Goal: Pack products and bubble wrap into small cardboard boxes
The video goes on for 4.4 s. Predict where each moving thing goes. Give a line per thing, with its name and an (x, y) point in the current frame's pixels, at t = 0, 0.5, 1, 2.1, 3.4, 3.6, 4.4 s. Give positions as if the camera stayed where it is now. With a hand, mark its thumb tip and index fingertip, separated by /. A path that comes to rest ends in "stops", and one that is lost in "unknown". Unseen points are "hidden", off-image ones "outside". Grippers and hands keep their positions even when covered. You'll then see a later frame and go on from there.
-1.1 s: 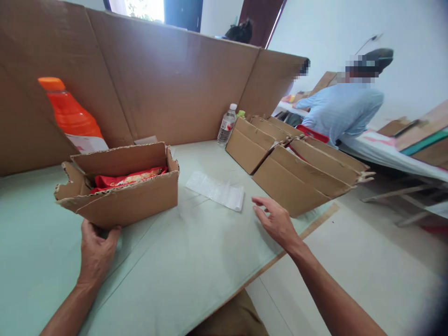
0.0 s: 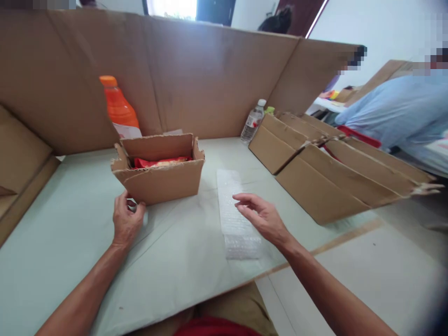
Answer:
small cardboard box with red snack packs: (161, 171) (174, 159) stops
long bubble wrap strip: (236, 217) (236, 217) (236, 217) (235, 218) (239, 225) (239, 223) (233, 240)
left hand: (143, 202)/(134, 191) (153, 201)/(138, 180) (149, 203)/(137, 181) (221, 237)/(222, 218) (220, 236)/(225, 220) (228, 245)/(230, 225) (219, 253)/(230, 233)
right hand: (238, 205)/(233, 199) (199, 176)/(198, 168) (219, 182)/(215, 177) (254, 243)/(250, 231) (249, 256)/(243, 247) (247, 253)/(239, 245) (241, 253)/(235, 242)

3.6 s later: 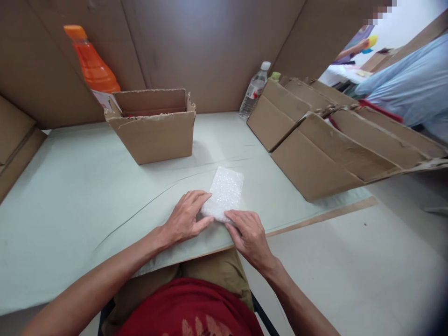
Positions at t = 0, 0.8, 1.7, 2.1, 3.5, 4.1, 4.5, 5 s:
small cardboard box with red snack packs: (155, 128) (155, 128) (155, 128) (155, 128) (145, 209) (165, 200) (198, 163) (233, 147)
long bubble wrap strip: (223, 195) (215, 210) (197, 222) (213, 218) (186, 214) (187, 212) hidden hidden
left hand: (210, 215)/(214, 197) (200, 222)/(211, 203) (197, 228)/(183, 196) (183, 200)/(182, 172) (107, 254)/(123, 249) (108, 236)/(103, 218) (168, 188)/(165, 169) (206, 164)/(193, 150)
right hand: (229, 223)/(222, 216) (222, 222)/(218, 213) (207, 233)/(205, 208) (215, 215)/(215, 212) (183, 200)/(202, 205) (231, 219)/(229, 200) (226, 187)/(226, 176) (248, 189)/(248, 174)

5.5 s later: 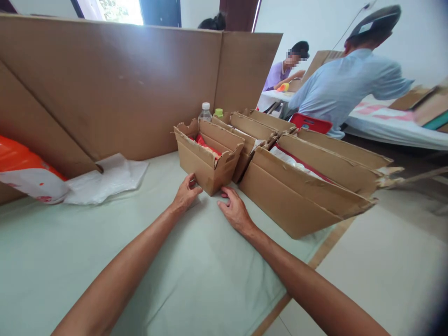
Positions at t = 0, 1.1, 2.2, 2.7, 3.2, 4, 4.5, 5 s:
small cardboard box with red snack packs: (208, 157) (212, 156) (215, 151) stops
small cardboard box with crumpled red snack bags: hidden hidden hidden outside hidden (10, 309) (24, 310) (35, 310)
short bubble wrap sheet: (112, 179) (112, 179) (112, 179) (112, 179) (112, 179) (112, 179) (117, 174) (124, 212)
left hand: (201, 190)/(199, 174) (196, 166)/(188, 152) outside outside unknown

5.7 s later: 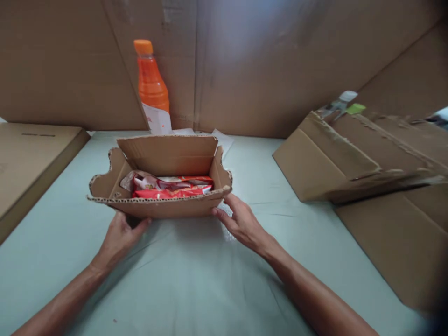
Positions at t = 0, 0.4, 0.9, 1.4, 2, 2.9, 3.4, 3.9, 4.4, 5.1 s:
small cardboard box with crumpled red snack bags: (165, 182) (164, 190) (164, 190) (164, 190) (164, 190) (164, 190) (164, 190) (164, 190) (167, 182) (177, 181)
short bubble wrap sheet: (227, 224) (234, 205) (246, 270) (244, 259) (245, 277) (238, 285) (234, 308) (253, 260) (176, 166) outside
left hand: (150, 216)/(140, 206) (147, 268)/(132, 238) (220, 311)/(226, 271) (224, 278)/(229, 248) (227, 289)/(234, 266) (219, 311)/(206, 265) outside/(219, 276) (154, 265)/(130, 250) (120, 224)/(103, 207) (127, 212)/(104, 185)
right hand: (217, 207)/(212, 193) (251, 239)/(238, 228) (254, 305)/(242, 305) (253, 316)/(246, 302) (267, 325)/(258, 311) (260, 315)/(250, 301) outside/(242, 307) (255, 309)/(253, 309) (181, 166)/(181, 171) (216, 211)/(219, 189)

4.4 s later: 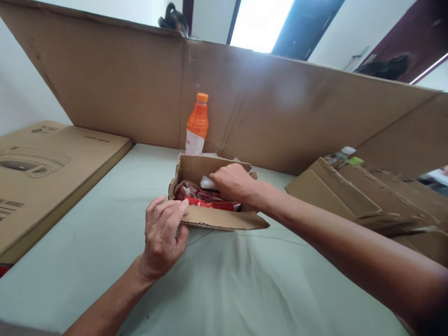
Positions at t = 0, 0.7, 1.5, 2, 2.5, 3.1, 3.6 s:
small cardboard box with crumpled red snack bags: (214, 194) (211, 195) (273, 259) outside outside outside outside
short bubble wrap sheet: (209, 183) outside outside outside outside outside hidden
left hand: (179, 220)/(191, 201) (174, 213)/(159, 188) (222, 258)/(210, 236) (269, 313)/(268, 281) (264, 325)/(266, 304) (259, 328)/(266, 315) (258, 326)/(269, 318)
right hand: (219, 184)/(218, 188) (245, 226)/(246, 209) (307, 333)/(339, 272) outside unknown

